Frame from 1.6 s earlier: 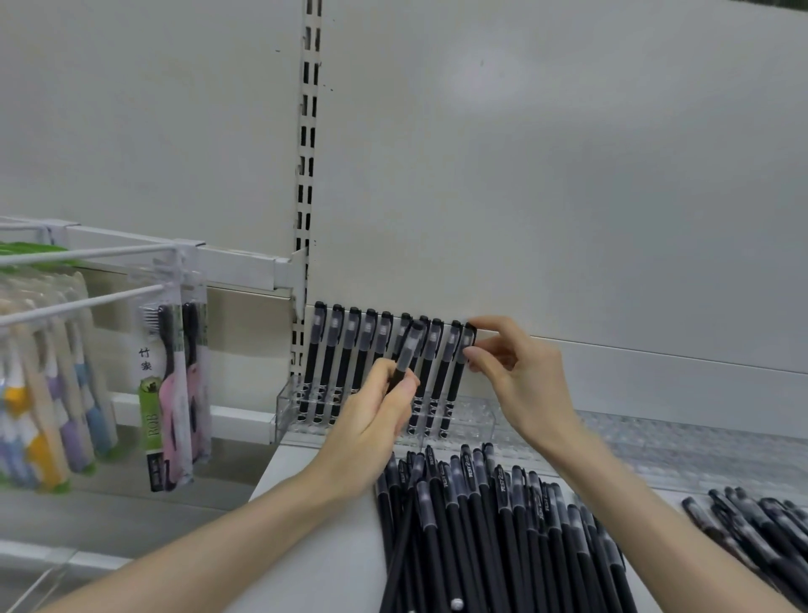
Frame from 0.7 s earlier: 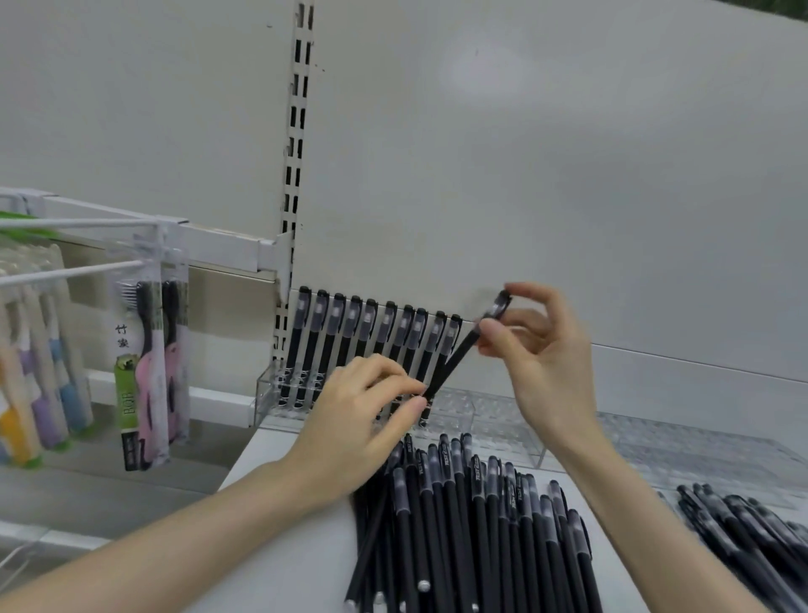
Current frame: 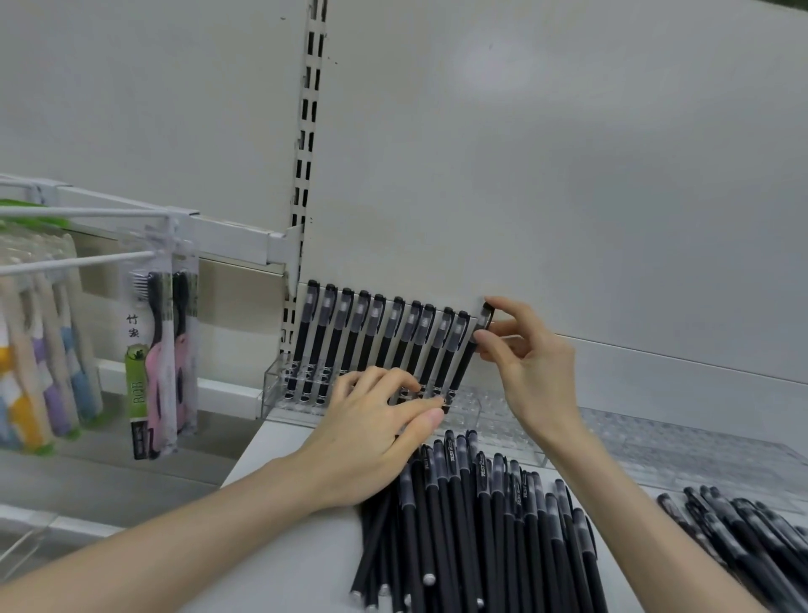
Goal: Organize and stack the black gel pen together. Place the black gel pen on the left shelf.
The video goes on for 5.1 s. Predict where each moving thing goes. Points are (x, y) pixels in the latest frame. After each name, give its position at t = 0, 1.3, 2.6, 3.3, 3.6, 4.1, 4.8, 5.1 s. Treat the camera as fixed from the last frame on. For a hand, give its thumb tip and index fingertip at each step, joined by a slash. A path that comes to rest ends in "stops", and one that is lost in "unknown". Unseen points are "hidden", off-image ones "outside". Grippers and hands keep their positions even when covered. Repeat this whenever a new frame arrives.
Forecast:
black gel pen: hidden hidden (498, 416) (517, 350) (509, 341) (486, 357) (485, 368) (485, 368)
black gel pen: hidden hidden (491, 407) (449, 320) (444, 327) (440, 331) (458, 334) (481, 354)
black gel pen: hidden hidden (481, 407) (442, 321) (432, 327) (427, 331) (445, 332) (466, 351)
black gel pen: hidden hidden (456, 422) (436, 305) (423, 311) (418, 312) (429, 317) (450, 335)
left hand: (433, 408)/(453, 389) (473, 516)/(403, 459) (494, 448)/(501, 435) (451, 350)/(453, 359) (432, 348)/(438, 371) (426, 351)/(434, 371) (439, 357)/(446, 379) (457, 377)/(463, 402)
right hand: (477, 329)/(480, 298) (475, 488)/(467, 435) (506, 404)/(494, 388) (522, 312)/(551, 290) (506, 310)/(540, 286) (498, 333)/(500, 305) (496, 330)/(501, 307) (491, 335)/(506, 306)

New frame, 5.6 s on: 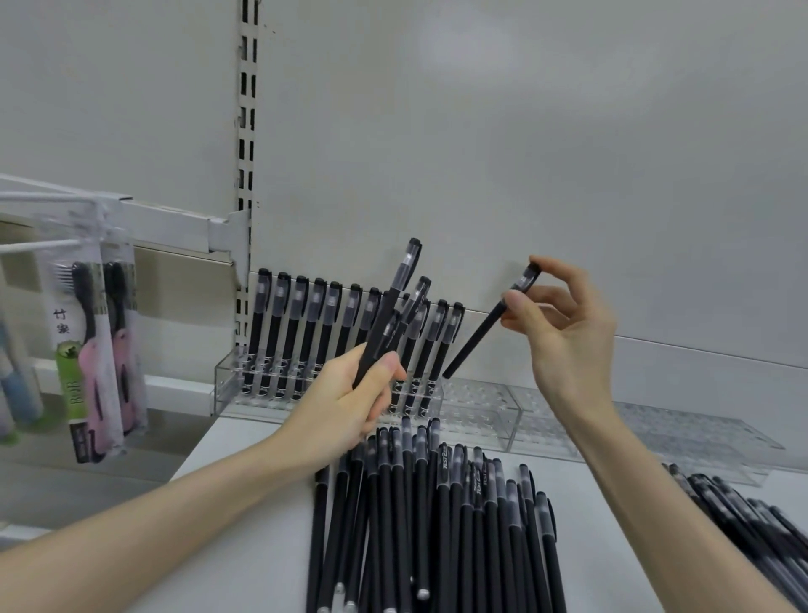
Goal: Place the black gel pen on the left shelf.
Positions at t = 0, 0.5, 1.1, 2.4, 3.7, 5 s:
black gel pen: (491, 321) (473, 334) (461, 351) hidden (458, 359) (458, 359)
black gel pen: (401, 326) (403, 327) (404, 329) (434, 352) (476, 353) (472, 360)
black gel pen: hidden hidden hidden (410, 367) (390, 359) (400, 357)
black gel pen: (388, 311) (389, 312) (392, 314) (417, 331) (399, 318) (406, 331)
left hand: (395, 351)/(403, 377) (397, 352)/(407, 377) (400, 355)/(407, 380) (421, 375)/(427, 403) (393, 345)/(416, 361) (400, 357)/(412, 383)
right hand: (508, 290)/(530, 255) (477, 309)/(494, 275) (470, 321)/(477, 296) (437, 331)/(439, 302) (483, 321)/(489, 293) (483, 334)/(484, 309)

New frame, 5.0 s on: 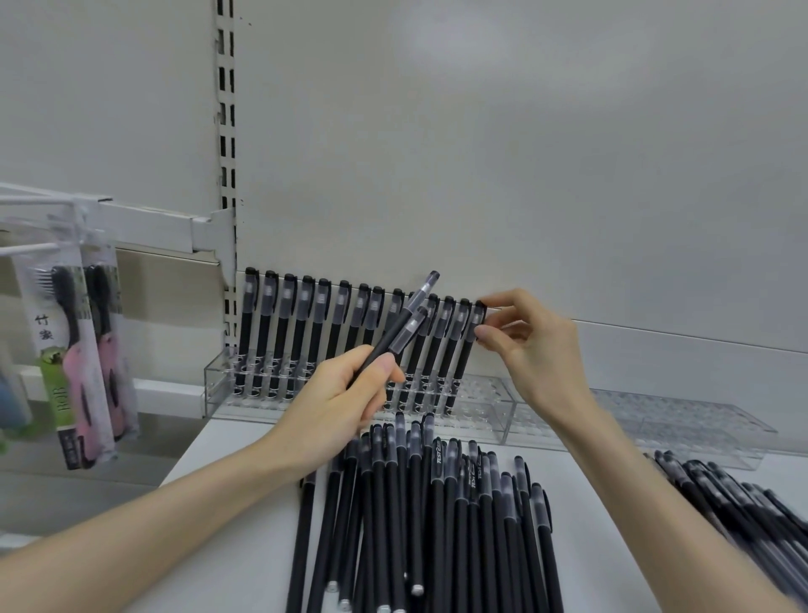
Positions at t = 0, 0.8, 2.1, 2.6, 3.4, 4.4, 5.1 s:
black gel pen: (391, 353) (426, 354) (482, 348) (481, 355) stops
black gel pen: (396, 326) (401, 323) (414, 344) (423, 345) (524, 324) (495, 360) (497, 355)
left hand: (391, 353)/(404, 378) (395, 357)/(405, 386) (395, 366)/(402, 371) (402, 375)/(410, 371) (416, 405)/(439, 381) (424, 410)/(439, 380) (393, 475)/(355, 417)
right hand: (475, 328)/(475, 302) (457, 313)/(470, 292) (495, 318)/(499, 293) (472, 308)/(476, 304) (541, 295)/(550, 263) (507, 331)/(502, 304) (457, 399)/(448, 395)

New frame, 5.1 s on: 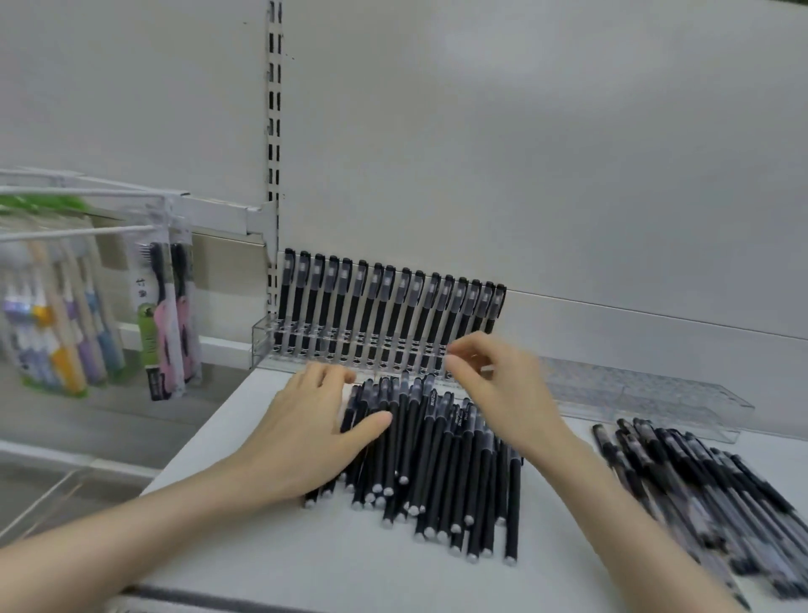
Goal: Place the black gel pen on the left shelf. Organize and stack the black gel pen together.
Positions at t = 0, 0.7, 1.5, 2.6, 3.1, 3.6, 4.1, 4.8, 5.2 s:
black gel pen: hidden hidden (326, 339) (282, 268) (280, 290) stops
black gel pen: hidden hidden (322, 333) (242, 302) (238, 299) (244, 301) (265, 297) (292, 274) (295, 271)
black gel pen: hidden hidden (303, 354) (228, 304) (224, 302) (229, 304) (250, 299) (238, 299) (231, 303)
left hand: (390, 403)/(365, 364) (369, 433)/(338, 399) (327, 343)/(351, 338) (216, 309)/(233, 330) (208, 303)/(236, 323) (216, 309)/(241, 327) (234, 308)/(257, 323) (227, 305)/(251, 323) (216, 309)/(241, 322)
right hand: (445, 353)/(440, 350) (394, 414)/(392, 379) (327, 325)/(334, 325) (274, 234)/(285, 207) (275, 262)/(273, 233) (282, 263)/(273, 245) (251, 267)/(260, 248) (292, 238)/(305, 205) (295, 243)/(294, 210)

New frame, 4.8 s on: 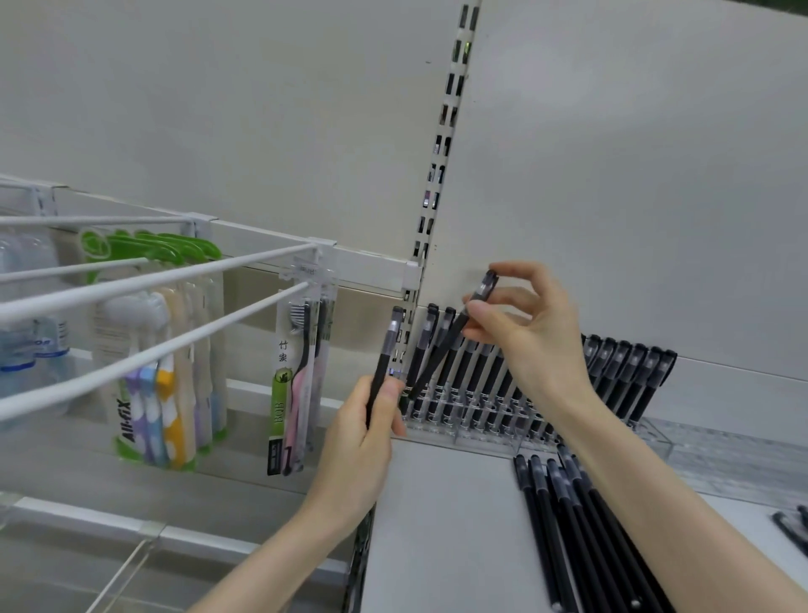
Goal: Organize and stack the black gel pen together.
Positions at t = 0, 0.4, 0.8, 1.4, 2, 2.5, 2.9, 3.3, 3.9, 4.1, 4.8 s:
black gel pen: (451, 337) (451, 334) (436, 355) stops
black gel pen: (383, 363) (374, 367) (380, 363) (443, 368) (476, 336) (460, 353) (456, 354) (451, 360) stops
left hand: (393, 378)/(407, 395) (376, 380)/(398, 395) (380, 381)/(395, 399) (442, 393)/(447, 396) (428, 400)/(406, 361) (427, 394)/(409, 383) (426, 391)/(406, 380) (427, 390)/(404, 376) (466, 429)/(455, 438) (568, 493)/(538, 486) (586, 525)/(545, 542)
right hand: (469, 302)/(484, 265) (463, 306)/(472, 270) (446, 331)/(441, 301) (454, 341)/(454, 312) (495, 306)/(502, 269) (471, 327)/(479, 297) (475, 326)/(473, 303) (466, 338)/(463, 313) (536, 380)/(528, 387) (599, 451)/(594, 459) (637, 523)/(597, 481)

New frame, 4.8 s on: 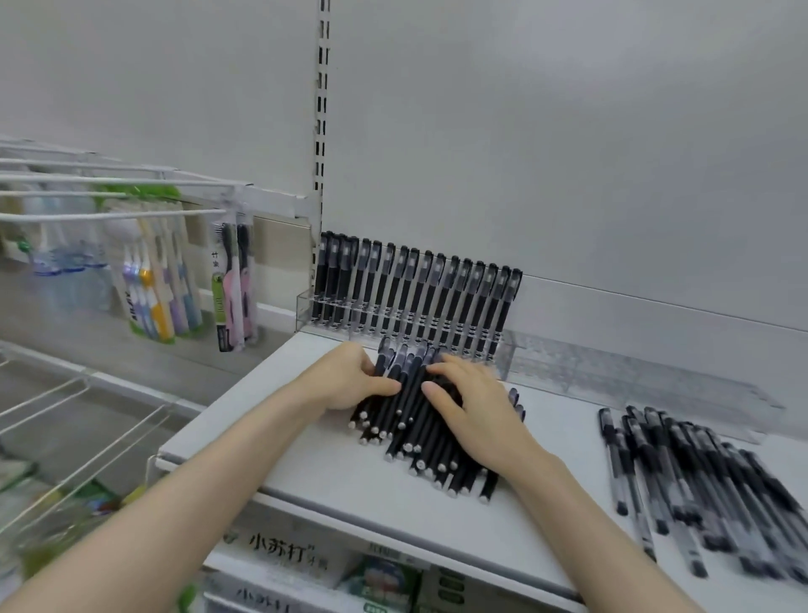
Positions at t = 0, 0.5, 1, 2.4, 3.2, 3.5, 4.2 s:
black gel pen: (383, 377) (382, 326) (351, 274) stops
black gel pen: (374, 375) (366, 322) (299, 271) (309, 288) (349, 249) (347, 266) (347, 274)
left hand: (398, 382)/(373, 394) (376, 332)/(392, 344) (311, 283)/(321, 297) (321, 301)/(313, 319) (326, 299)/(308, 271) (326, 297)/(311, 282) (326, 296)/(311, 285)
right hand: (424, 378)/(423, 359) (397, 324)/(405, 300) (362, 244)/(378, 222) (329, 264)/(333, 251) (374, 228)/(380, 206) (369, 249)/(369, 227) (369, 257)/(363, 241)

